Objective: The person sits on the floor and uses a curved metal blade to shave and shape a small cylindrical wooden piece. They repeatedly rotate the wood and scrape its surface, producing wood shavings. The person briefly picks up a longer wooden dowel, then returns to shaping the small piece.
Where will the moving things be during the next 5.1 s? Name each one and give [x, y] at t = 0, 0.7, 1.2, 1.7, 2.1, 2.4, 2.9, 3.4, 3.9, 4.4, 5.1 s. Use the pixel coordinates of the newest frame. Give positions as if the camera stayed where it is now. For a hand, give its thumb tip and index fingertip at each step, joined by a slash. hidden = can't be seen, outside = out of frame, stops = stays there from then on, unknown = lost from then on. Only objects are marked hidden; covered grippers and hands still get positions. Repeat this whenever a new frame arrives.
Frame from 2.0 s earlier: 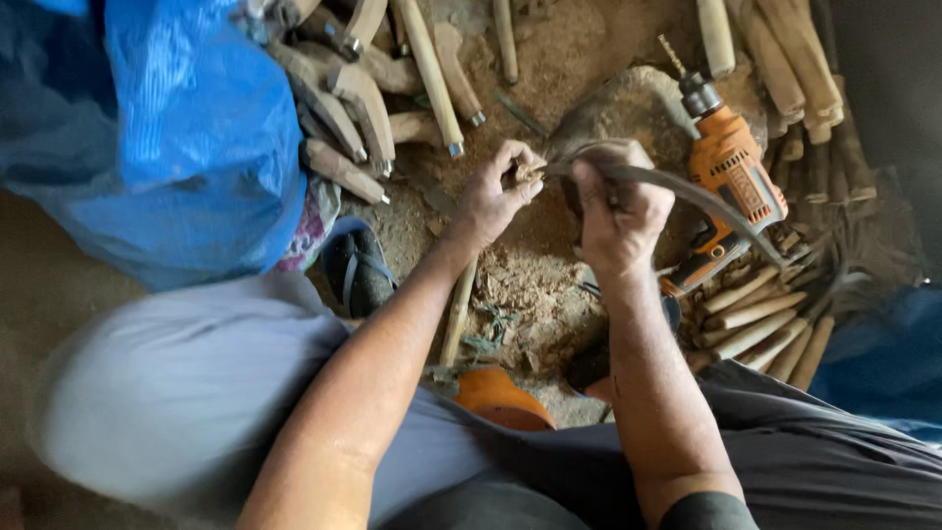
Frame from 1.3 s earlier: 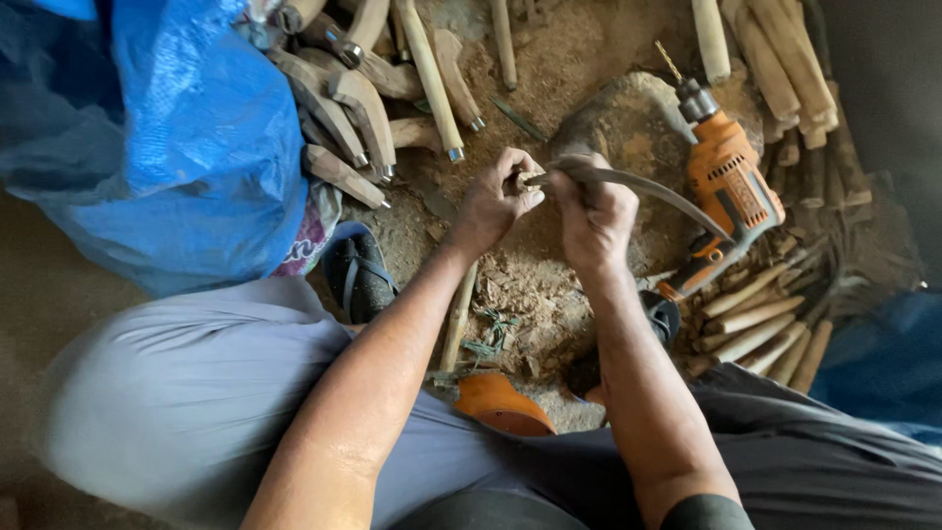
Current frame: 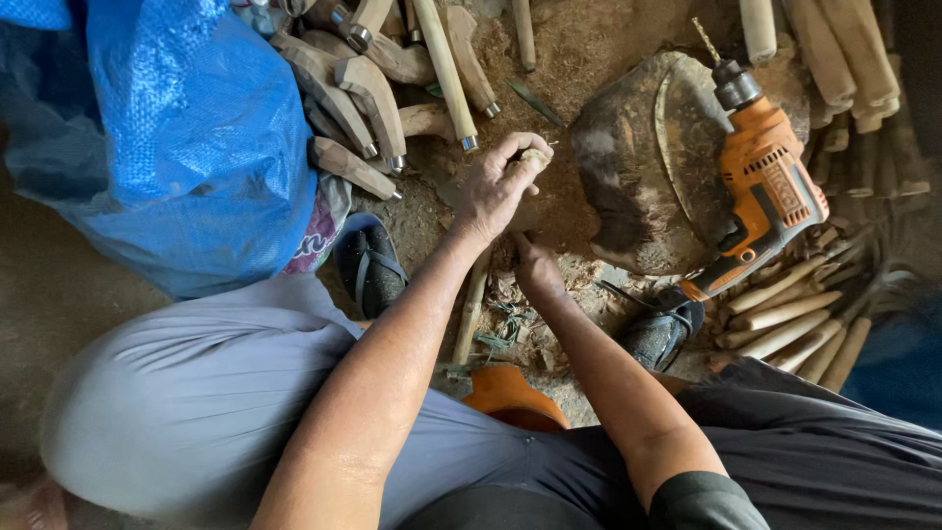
curved metal sickle blade: [664, 152] [664, 152] [664, 152] [664, 152] [664, 152] [664, 152] [664, 152] [664, 152] [664, 152] [653, 134] [765, 119]
small cylindrical wooden handle: [533, 158] [532, 160] [533, 168] [537, 172] [546, 171] [529, 163] [531, 172] [532, 165] [537, 168] [536, 174] [530, 170]
left hand: [536, 155]/[545, 154] [540, 158]/[547, 155] [535, 163]/[547, 156] [540, 161]/[554, 154] [545, 176]/[558, 159] [533, 171]/[540, 166] [537, 174]/[545, 163] [542, 181]/[542, 168] [546, 181]/[545, 173] stops
right hand: [523, 245]/[514, 229] [539, 224]/[529, 229] [556, 176]/[547, 155] [553, 176]/[550, 168] [558, 176]/[577, 147] [532, 188]/[540, 158] [548, 169]/[552, 156] [546, 168]/[548, 162] [550, 173]/[556, 162] [655, 179]/[672, 165] [673, 134]/[663, 128]

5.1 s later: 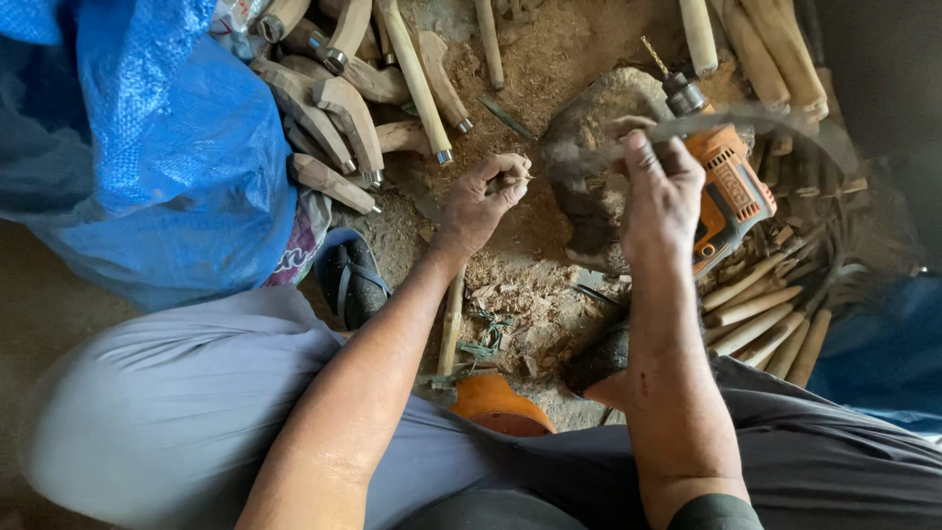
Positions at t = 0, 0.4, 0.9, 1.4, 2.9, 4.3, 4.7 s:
curved metal sickle blade: [721, 118] [707, 161] [644, 173] [655, 178] [662, 170] [640, 169] [678, 167]
right hand: [643, 138]/[634, 132] [602, 152]/[598, 143] [565, 158]/[563, 154] [572, 159]/[569, 158] [578, 159]/[573, 153] [560, 163]/[560, 159] [581, 155]/[579, 152]

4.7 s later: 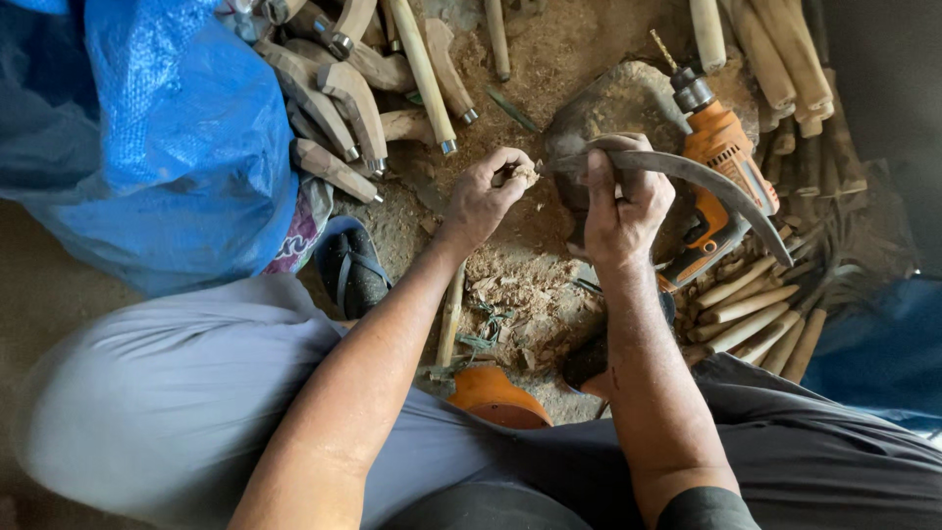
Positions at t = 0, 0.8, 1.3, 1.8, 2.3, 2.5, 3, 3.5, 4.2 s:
curved metal sickle blade: [695, 172] [651, 200] [669, 187] [654, 189] [721, 127] [657, 92] [641, 109] [624, 132] [624, 132]
right hand: [592, 156]/[590, 154] [569, 168]/[570, 162] [585, 160]/[586, 155] [574, 158]/[571, 156] [634, 140]/[631, 141] [641, 167]/[642, 158] [645, 175]/[659, 143] [509, 246]/[506, 253] [487, 269]/[477, 258]

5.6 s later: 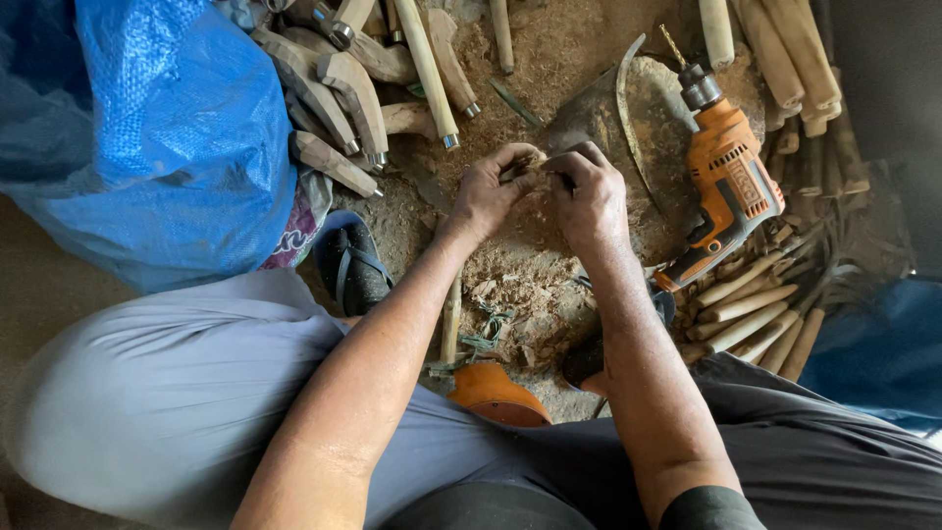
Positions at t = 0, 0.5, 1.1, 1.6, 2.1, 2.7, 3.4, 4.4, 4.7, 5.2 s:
curved metal sickle blade: [626, 125] [626, 125] [626, 125] [626, 125] [626, 125] [626, 125] [626, 125] [601, 110] [667, 95] [717, 182]
small cylindrical wooden handle: [530, 165] [534, 168] [532, 172] [529, 173] [525, 173] [528, 179] [520, 178] stops
left hand: [544, 176]/[543, 158] [545, 177]/[544, 159] [537, 176]/[542, 170] [531, 178]/[531, 177] [529, 172]/[526, 170] [533, 175]/[532, 171] stops
right hand: [557, 176]/[552, 167] [550, 175]/[544, 168] [558, 175]/[555, 155] [541, 182]/[547, 157] [538, 184]/[543, 167] [540, 177]/[544, 176] [560, 188]/[565, 183] [620, 191]/[627, 175] [636, 159]/[632, 152] [571, 167]/[577, 156]

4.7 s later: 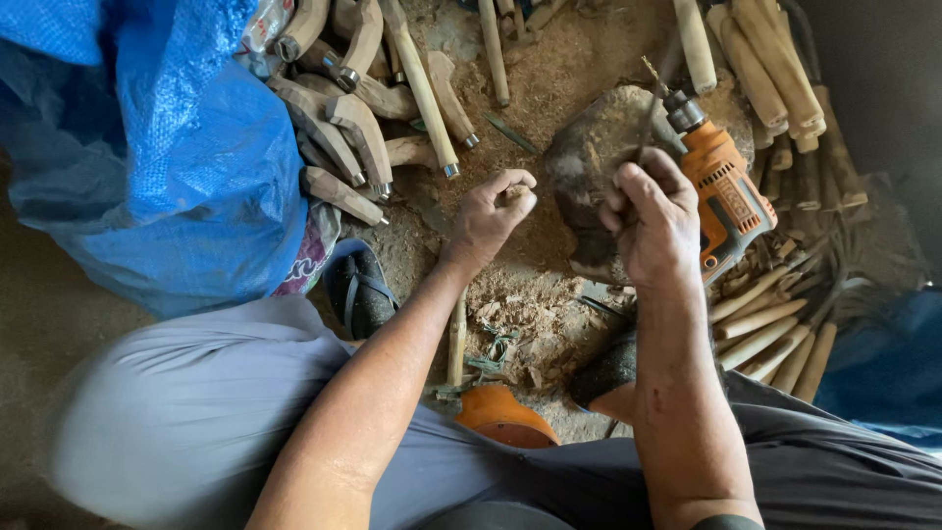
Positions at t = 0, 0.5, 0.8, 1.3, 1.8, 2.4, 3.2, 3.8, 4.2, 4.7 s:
curved metal sickle blade: [652, 110] [704, 189] [666, 189] [640, 197] [644, 194] [671, 196] [686, 184] [633, 187] [633, 185] [715, 191]
right hand: [629, 171]/[624, 165] [567, 181]/[571, 171] [543, 179]/[546, 172] [536, 188]/[533, 180] [533, 184]/[533, 178] [552, 184]/[553, 178] [557, 186]/[558, 181] [535, 183]/[531, 187] [537, 181]/[537, 181] [567, 178]/[571, 172]

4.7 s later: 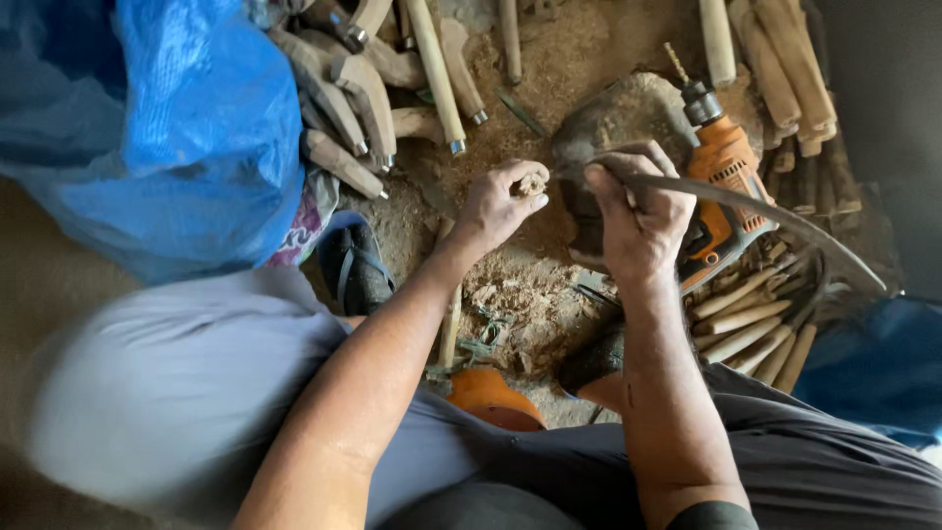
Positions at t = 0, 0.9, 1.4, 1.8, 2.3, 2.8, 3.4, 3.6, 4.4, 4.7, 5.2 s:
curved metal sickle blade: [751, 205] [698, 204] [716, 207] [659, 196] [692, 203] [734, 204] [705, 202] [646, 210] [635, 194] [732, 207] [642, 190]
right hand: [586, 173]/[591, 167] [571, 185]/[574, 179] [576, 184]/[582, 179] [553, 182]/[557, 179] [563, 185]/[566, 177] [581, 176]/[580, 174] [562, 177]/[567, 173] [539, 186]/[540, 179] [546, 180]/[540, 180] [580, 179]/[576, 173] [537, 181]/[535, 182]

